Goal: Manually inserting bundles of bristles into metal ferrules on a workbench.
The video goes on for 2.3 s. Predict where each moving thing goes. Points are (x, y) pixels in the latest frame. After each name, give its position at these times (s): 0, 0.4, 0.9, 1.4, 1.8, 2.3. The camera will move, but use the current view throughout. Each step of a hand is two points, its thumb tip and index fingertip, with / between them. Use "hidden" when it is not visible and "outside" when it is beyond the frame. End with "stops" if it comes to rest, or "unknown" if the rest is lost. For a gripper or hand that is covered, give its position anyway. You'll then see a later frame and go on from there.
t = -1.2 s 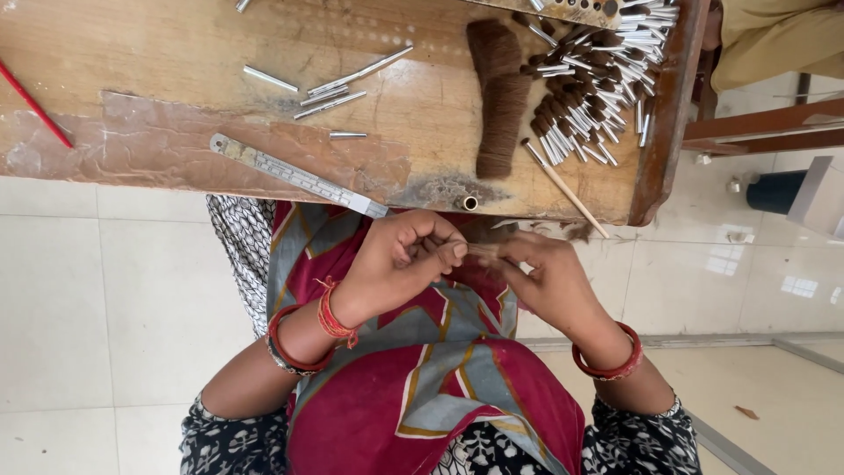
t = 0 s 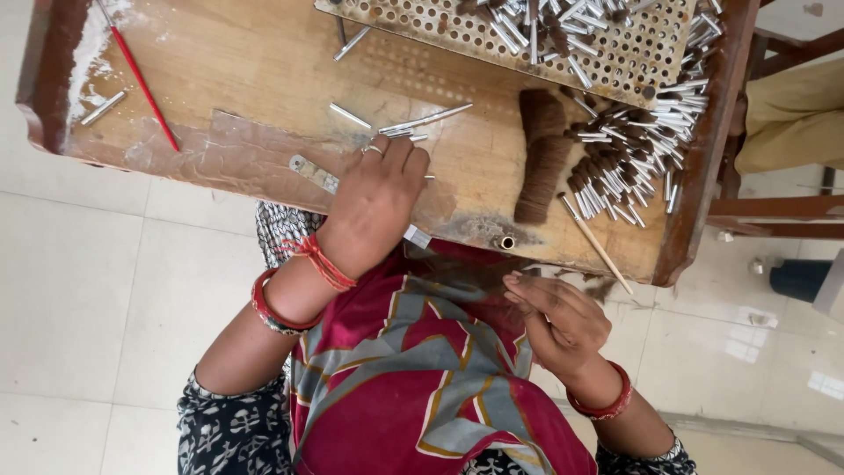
short silver metal ferrule: (419, 175) (498, 287) (503, 297) (499, 279) (499, 285) (496, 279)
left hand: (415, 181)/(416, 173) (486, 274)/(486, 266) (491, 281)/(493, 278) (488, 271)/(485, 264) (491, 276)/(488, 269) (491, 280)/(489, 266)

